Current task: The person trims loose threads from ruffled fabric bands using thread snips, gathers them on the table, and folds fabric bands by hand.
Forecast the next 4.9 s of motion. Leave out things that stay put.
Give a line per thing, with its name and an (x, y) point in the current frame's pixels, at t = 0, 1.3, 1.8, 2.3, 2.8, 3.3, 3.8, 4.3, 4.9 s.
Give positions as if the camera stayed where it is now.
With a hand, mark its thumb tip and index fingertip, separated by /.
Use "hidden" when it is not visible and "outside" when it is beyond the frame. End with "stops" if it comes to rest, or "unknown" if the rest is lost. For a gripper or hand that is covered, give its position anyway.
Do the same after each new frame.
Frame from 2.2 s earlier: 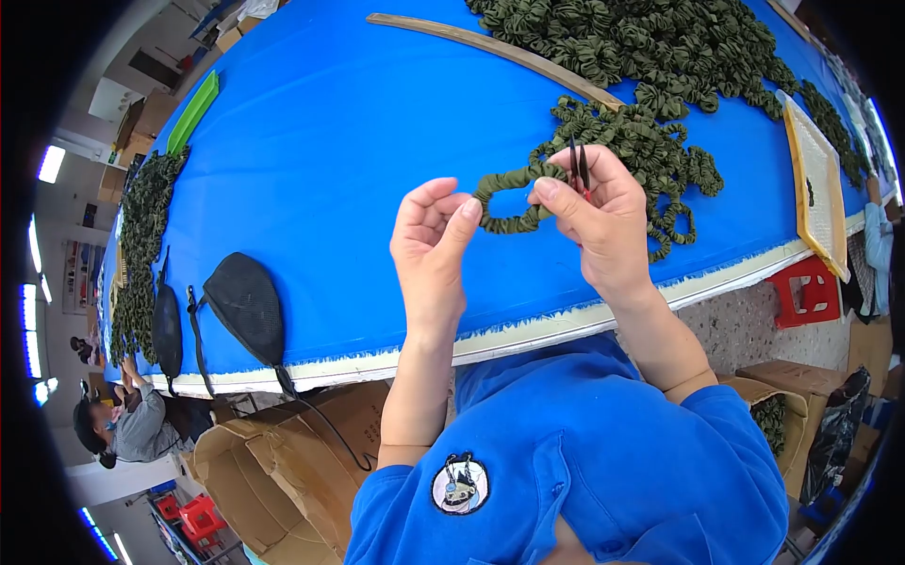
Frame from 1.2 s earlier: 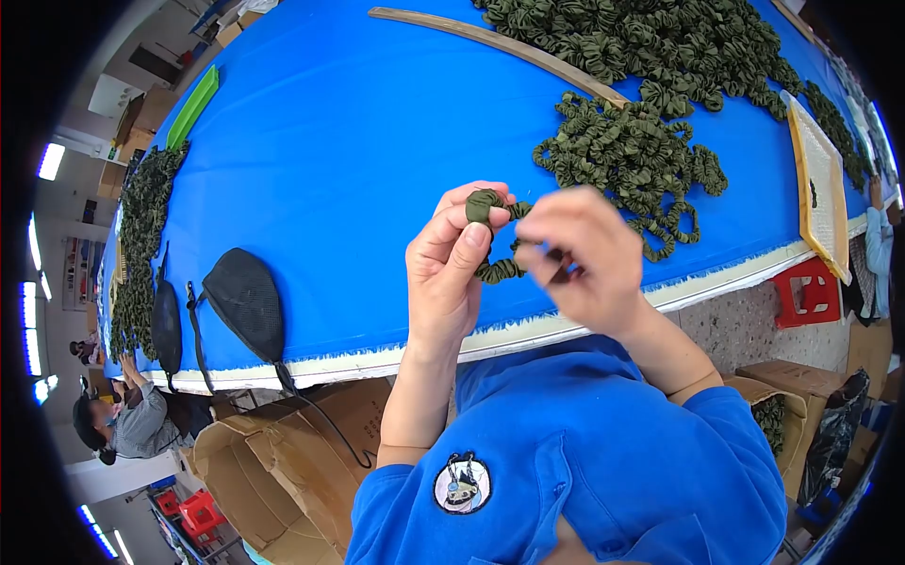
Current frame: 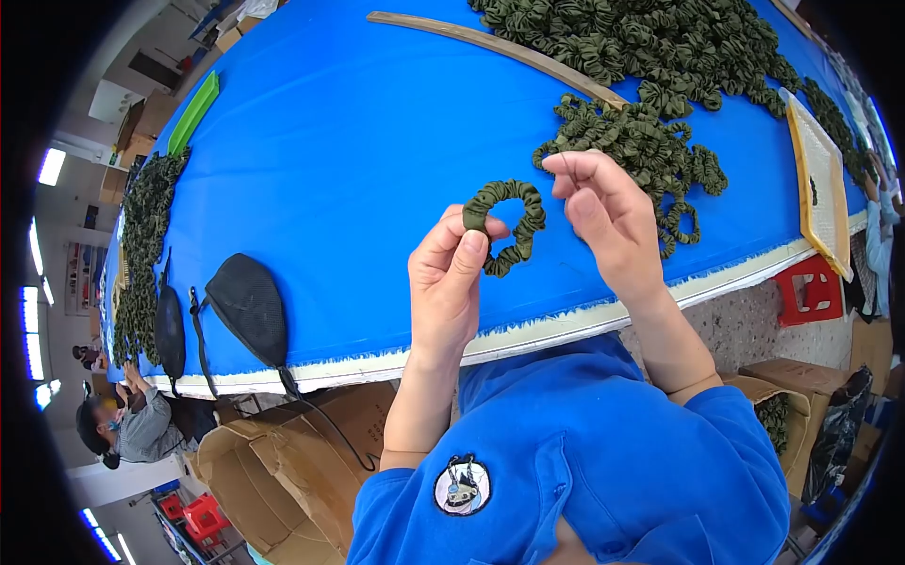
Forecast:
small pile of green ruffled bands: (639, 150) (639, 150) (639, 150) (639, 150) (639, 150) (639, 150) (627, 169) (575, 165) (540, 146)
left hand: (481, 236)/(500, 231) (326, 489)/(413, 15) unknown

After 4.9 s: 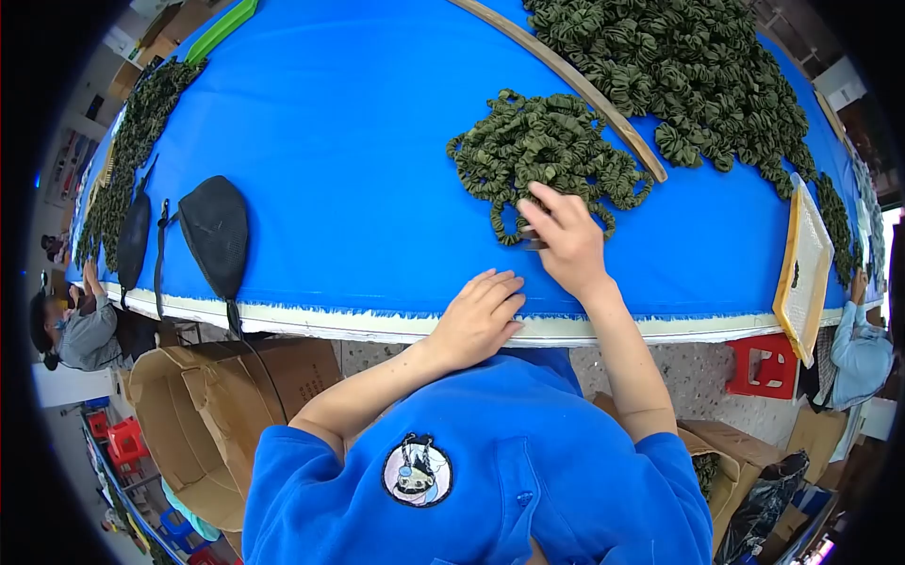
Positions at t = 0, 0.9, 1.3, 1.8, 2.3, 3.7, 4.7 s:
red thread snips: (536, 237) (533, 217) (561, 197) (561, 199) (564, 206) (330, 210) (330, 210)
small pile of green ruffled bands: (544, 153) (550, 139) (547, 133) (557, 134) stops
green ruffled fabric band: hidden hidden hidden hidden hidden (611, 216) (663, 228)
left hand: (517, 329)/(528, 297) (537, 272)/(521, 221) (540, 248)/(516, 199) (334, 378)/(319, 393) (352, 248)/(313, 226) (505, 259)/(508, 245) (607, 314)/(623, 312)
right hand: (542, 228)/(529, 204) (546, 197)/(539, 178) (550, 199)/(548, 182) (553, 197)/(550, 183) (566, 198)/(568, 185) (571, 237)/(579, 221) (688, 249)/(687, 235)

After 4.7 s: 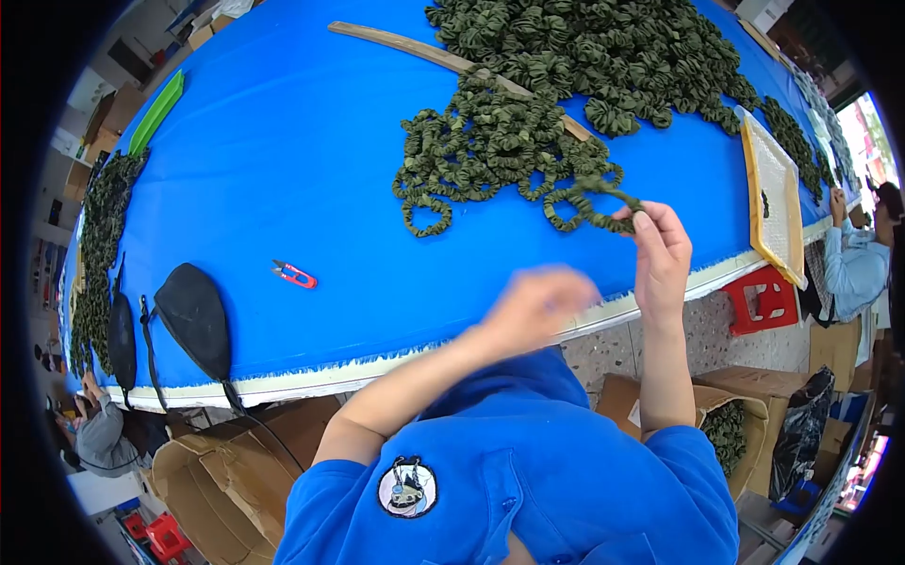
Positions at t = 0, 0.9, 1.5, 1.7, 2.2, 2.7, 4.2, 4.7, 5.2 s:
green ruffled fabric band: (608, 205) (444, 98) (416, 102) (413, 100) (424, 100) (405, 139) (368, 167) (420, 157) (385, 149)
left hand: (576, 304)/(591, 298) (397, 116)/(407, 89) (354, 113)/(376, 96) (356, 114)/(366, 97) (430, 148)/(413, 120) (376, 138)/(368, 129) (322, 133)/(342, 153) (386, 146)/(399, 180) (337, 126)/(348, 167)
right hand: (639, 217)/(634, 204) (482, 87)/(480, 64) (464, 94)/(462, 76) (462, 93)/(461, 75) (466, 85)/(479, 60) (418, 166)/(420, 148) (409, 177)/(408, 173) (404, 165)/(396, 151) (410, 167)/(403, 152)

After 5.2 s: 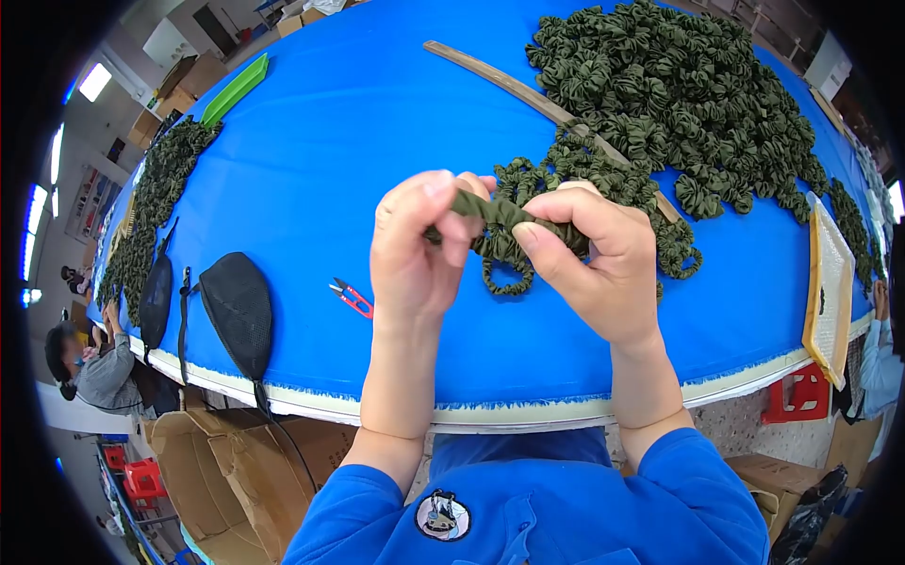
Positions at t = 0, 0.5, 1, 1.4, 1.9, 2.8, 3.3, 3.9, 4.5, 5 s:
green ruffled fabric band: (505, 222) (511, 220) (539, 218) (544, 216) (549, 223) (524, 194) (508, 207) (517, 198) (516, 200) (527, 204)
left hand: (456, 182)/(463, 234) (460, 182)/(456, 240) (489, 184)/(504, 214) (504, 190)/(508, 220) (514, 191)/(517, 223) (500, 182)/(498, 188) (463, 171)/(468, 192) (454, 163)/(461, 186) (478, 172)/(489, 195) (486, 169)/(500, 188)
right hand: (525, 244)/(522, 227) (530, 239)/(522, 226) (545, 220)/(540, 200) (536, 229)/(530, 211) (540, 226)/(533, 212) (538, 225)/(534, 189) (527, 234)/(526, 215) (535, 220)/(537, 209) (539, 230)/(538, 220) (542, 226)/(544, 216)

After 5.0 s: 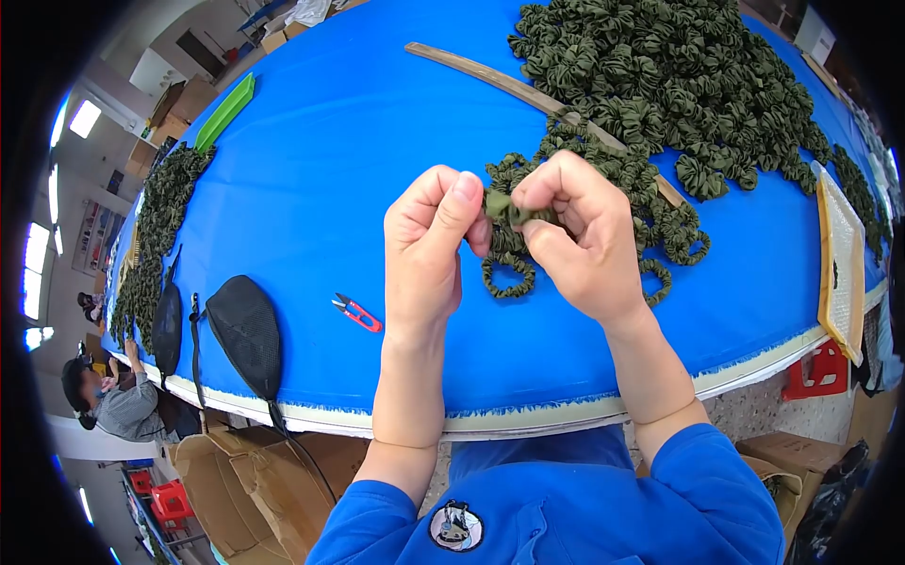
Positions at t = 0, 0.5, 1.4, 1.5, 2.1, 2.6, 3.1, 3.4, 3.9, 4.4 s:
green ruffled fabric band: (509, 210) (514, 198) (511, 193) (517, 194) (510, 215) (510, 208) (511, 211) (528, 216) (502, 211) (535, 203)
left hand: (461, 179)/(479, 197) (502, 199)/(503, 180) (497, 203)/(501, 181) (496, 201)/(496, 185) (480, 174)/(476, 166) (462, 175)/(459, 158) (480, 185)/(474, 161) (488, 191)/(493, 195) (424, 174)/(424, 213) (498, 183)/(512, 201)
right hand: (529, 232)/(529, 222) (542, 201)/(548, 187) (555, 187)/(557, 173) (551, 190)/(554, 176) (500, 218)/(493, 203) (518, 234)/(520, 220) (513, 230)/(513, 220) (536, 224)/(538, 223) (522, 235)/(521, 230) (540, 215)/(537, 208)

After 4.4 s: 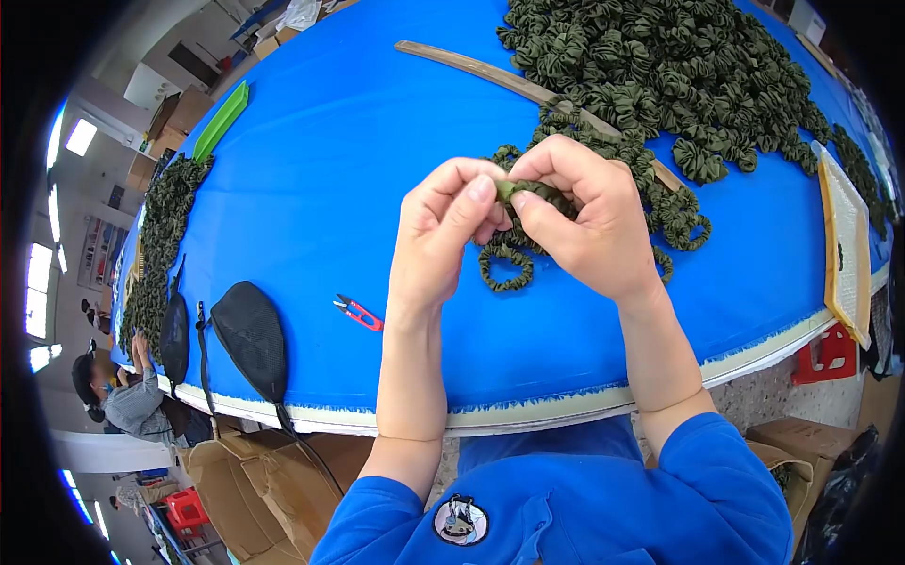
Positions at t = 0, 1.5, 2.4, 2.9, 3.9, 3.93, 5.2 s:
green ruffled fabric band: (520, 194) (491, 185) (479, 200) (499, 194) (504, 203) (499, 199) (481, 197)
left hand: (481, 175)/(497, 193) (451, 165)/(464, 177) (436, 173)/(421, 155) (474, 190)/(475, 193) (485, 186)/(485, 179) (482, 185)/(480, 178) (448, 172)/(428, 159)
right hand: (526, 206)/(522, 198) (522, 193)/(514, 194) (499, 212)/(498, 204) (502, 200)/(495, 185) (517, 201)/(513, 195) (516, 203)/(511, 195) (513, 202)/(501, 201)

